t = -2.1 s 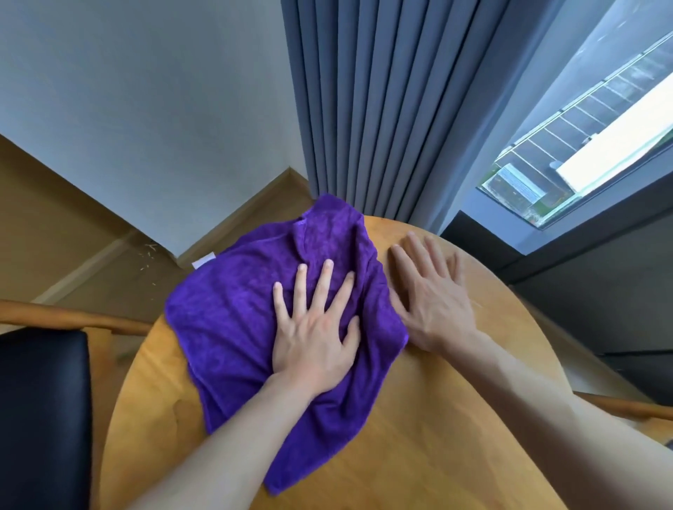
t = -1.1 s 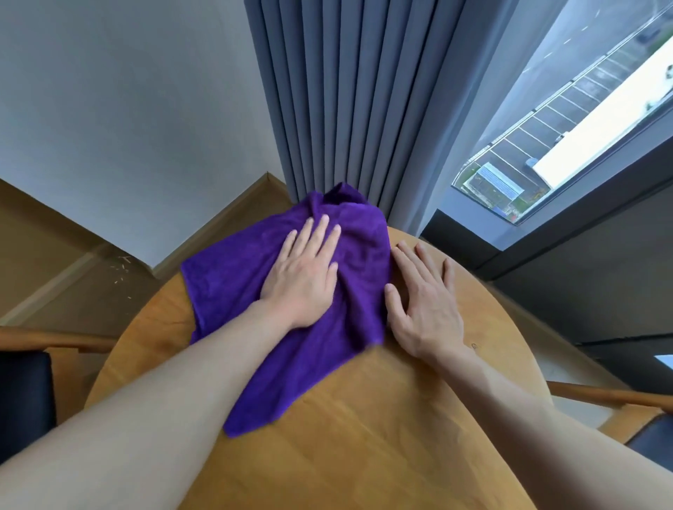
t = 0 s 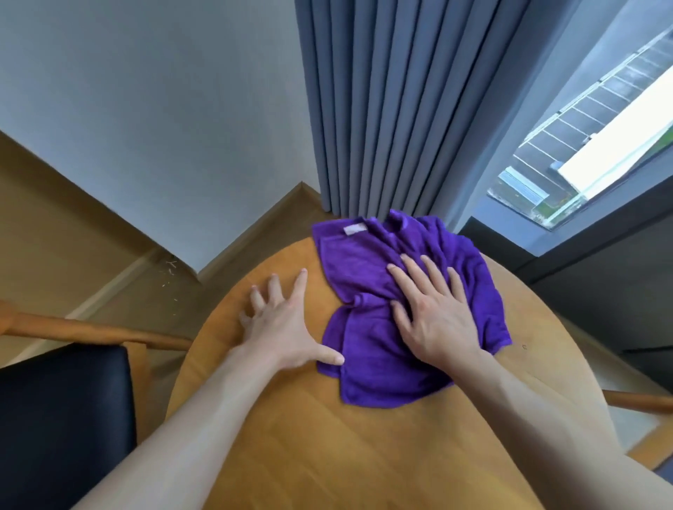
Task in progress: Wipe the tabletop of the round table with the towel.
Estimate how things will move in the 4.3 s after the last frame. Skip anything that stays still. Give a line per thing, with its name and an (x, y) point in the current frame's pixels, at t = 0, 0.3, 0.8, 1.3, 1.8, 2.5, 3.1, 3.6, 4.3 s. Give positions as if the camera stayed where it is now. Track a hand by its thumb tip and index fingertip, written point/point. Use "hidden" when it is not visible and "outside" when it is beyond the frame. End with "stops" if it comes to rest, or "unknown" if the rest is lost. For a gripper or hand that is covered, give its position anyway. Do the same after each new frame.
purple towel: (405, 307) (460, 308) (469, 298) (476, 319) (508, 351) (523, 412) (533, 451) (518, 481) outside
left hand: (344, 359)/(300, 263) (399, 377)/(383, 270) (401, 382)/(382, 273) (399, 376)/(383, 271) (408, 386)/(405, 269) (413, 433)/(450, 322) (416, 433)/(448, 322) (407, 435)/(451, 348) (424, 508)/(464, 381)
right hand: (395, 300)/(395, 265) (444, 294)/(451, 259) (430, 285)/(429, 240) (444, 297)/(454, 259) (507, 369)/(493, 323) (503, 388)/(525, 342) (531, 448)/(529, 384) (483, 479)/(487, 417) outside/(495, 466)

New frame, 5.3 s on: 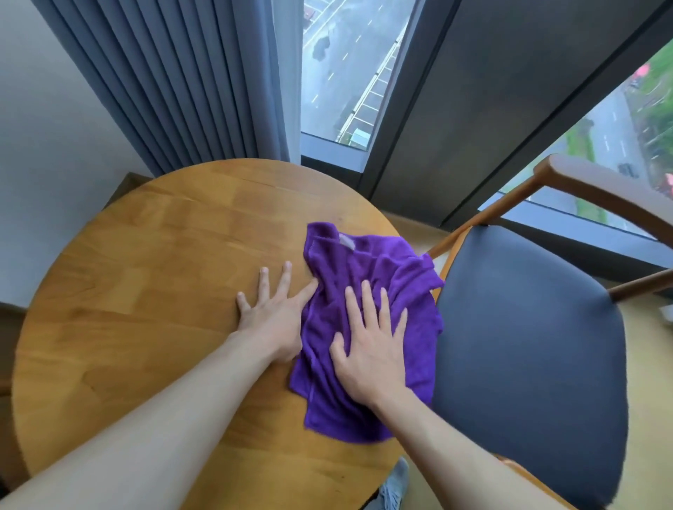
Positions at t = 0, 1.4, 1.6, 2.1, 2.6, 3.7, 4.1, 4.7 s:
purple towel: (366, 331) (354, 391) (362, 347) (361, 357) (323, 407) (278, 417) (236, 431) (197, 461)
left hand: (290, 333)/(316, 273) (299, 373)/(294, 314) (299, 375)/(295, 309) (296, 374)/(292, 309) (241, 442)/(218, 346) (168, 508)/(144, 408) (145, 508)/(123, 421) (59, 508)/(90, 442)
right hand: (338, 334)/(351, 288) (339, 397)/(351, 340) (355, 334)/(369, 292) (356, 346)/(374, 299) (303, 435)/(296, 371) (271, 473)/(225, 429) (176, 498)/(168, 431) outside/(122, 493)

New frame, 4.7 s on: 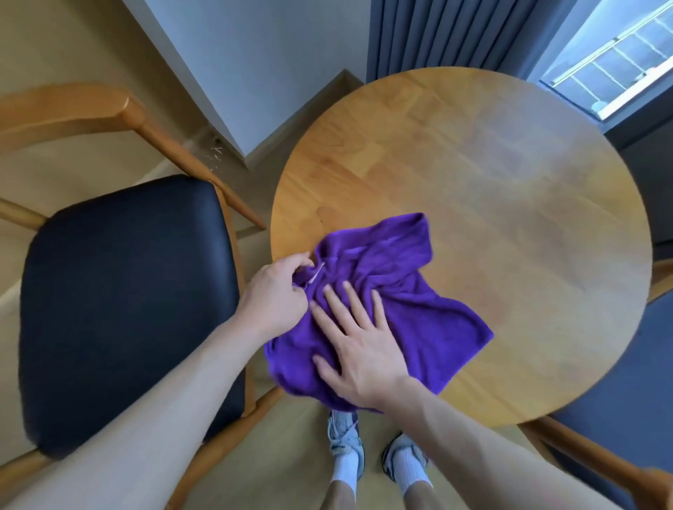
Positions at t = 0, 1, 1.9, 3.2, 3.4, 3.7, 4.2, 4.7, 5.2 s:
purple towel: (373, 313) (340, 229) (357, 177) (371, 268) (375, 305) (356, 273) (406, 321) (488, 329) (563, 297)
left hand: (289, 286)/(312, 257) (331, 298)/(289, 249) (355, 328)/(301, 255) (319, 321)/(306, 255) (303, 309)/(309, 256) (287, 284)/(291, 256) (346, 336)/(331, 282) (401, 351)/(396, 295) (505, 307)/(478, 220)
right hand: (317, 357)/(317, 302) (298, 271)/(282, 233) (318, 194)/(311, 155) (339, 310)/(332, 266) (339, 351)/(331, 306) (290, 307)/(295, 268) (383, 382)/(371, 330) (485, 386)/(466, 331) (562, 330)/(555, 271)

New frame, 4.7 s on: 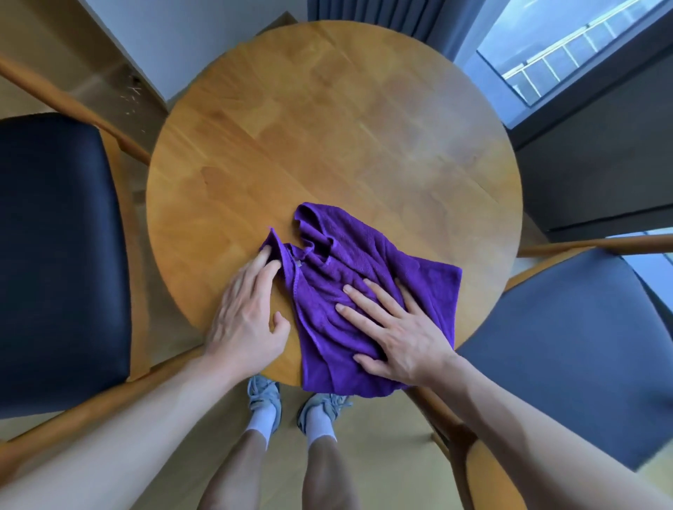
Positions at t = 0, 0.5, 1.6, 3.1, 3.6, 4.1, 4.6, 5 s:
purple towel: (366, 300) (437, 272) (437, 134) (274, 113) (223, 220) (246, 261) (256, 268) (280, 290)
left hand: (275, 319)/(275, 264) (381, 280)/(359, 192) (375, 229)/(345, 159) (147, 137)/(143, 100) (102, 151)/(109, 119) (174, 189)/(170, 149) (178, 184)/(183, 168) (213, 218)/(214, 179)
right hand: (356, 353)/(345, 301) (433, 302)/(434, 248) (408, 120)/(432, 77) (215, 115)/(202, 76) (172, 251)/(142, 221) (223, 298)/(218, 232) (183, 267)/(209, 218) (226, 327)/(229, 269)

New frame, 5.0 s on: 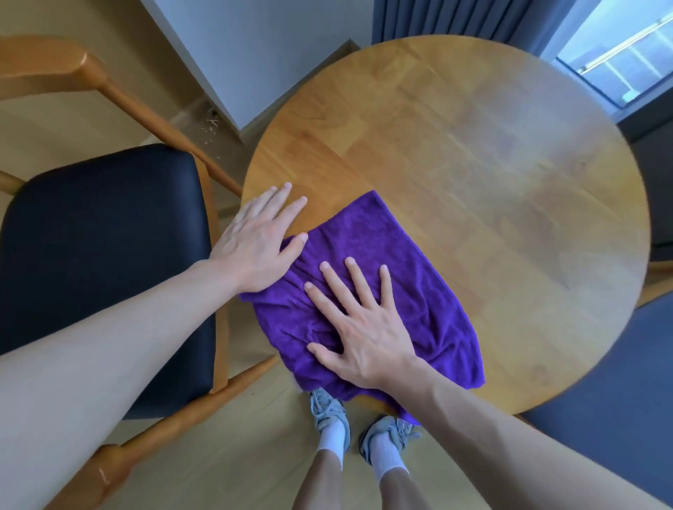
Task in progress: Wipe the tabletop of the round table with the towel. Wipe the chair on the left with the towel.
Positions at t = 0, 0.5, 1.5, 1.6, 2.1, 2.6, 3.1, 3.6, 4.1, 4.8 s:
purple towel: (366, 307) (429, 334) (507, 300) (520, 287) (471, 193) (364, 231) (360, 259) (340, 267) (214, 382) outside
left hand: (303, 233)/(301, 195) (360, 299)/(351, 251) (531, 320)/(522, 249) (542, 296)/(535, 227) (478, 175)/(468, 123) (355, 232)/(335, 184) (280, 241)/(252, 238) (250, 231)/(249, 244) (173, 312)/(181, 325) outside
right hand: (312, 344)/(314, 284) (408, 388)/(399, 312) (571, 265)/(585, 219) (583, 242)/(595, 198) (511, 151)/(525, 112) (385, 204)/(388, 157) (369, 180)/(387, 169) (365, 213)/(383, 230) (207, 326)/(157, 349) outside

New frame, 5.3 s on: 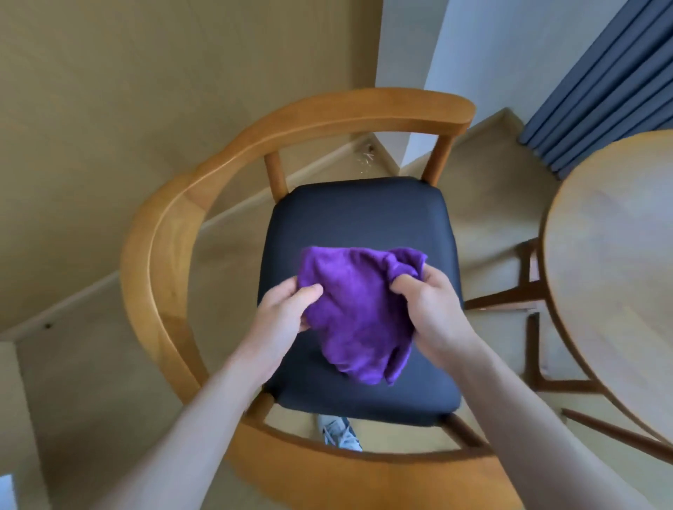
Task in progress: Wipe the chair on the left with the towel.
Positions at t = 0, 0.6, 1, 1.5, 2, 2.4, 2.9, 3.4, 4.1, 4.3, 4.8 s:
purple towel: (360, 310) (329, 277) (329, 282) (331, 260) (334, 250) (326, 273) (329, 255) (379, 255) (372, 237) (373, 242) (399, 246)
left hand: (318, 289)/(331, 289) (292, 280)/(284, 239) (290, 279)/(278, 236) (292, 282)/(281, 236) (274, 284)/(271, 254) (273, 291)/(273, 248) (279, 284)/(274, 257) (304, 265)/(311, 213) stops
right hand: (388, 287)/(370, 272) (315, 277)/(316, 237) (293, 256)/(302, 223) (304, 228)/(304, 198) (305, 212)/(305, 190) (279, 270)/(262, 251) (310, 221)/(294, 194) (374, 224)/(366, 188) (331, 209)/(337, 179) (361, 202)/(353, 171) (417, 224)/(416, 185)

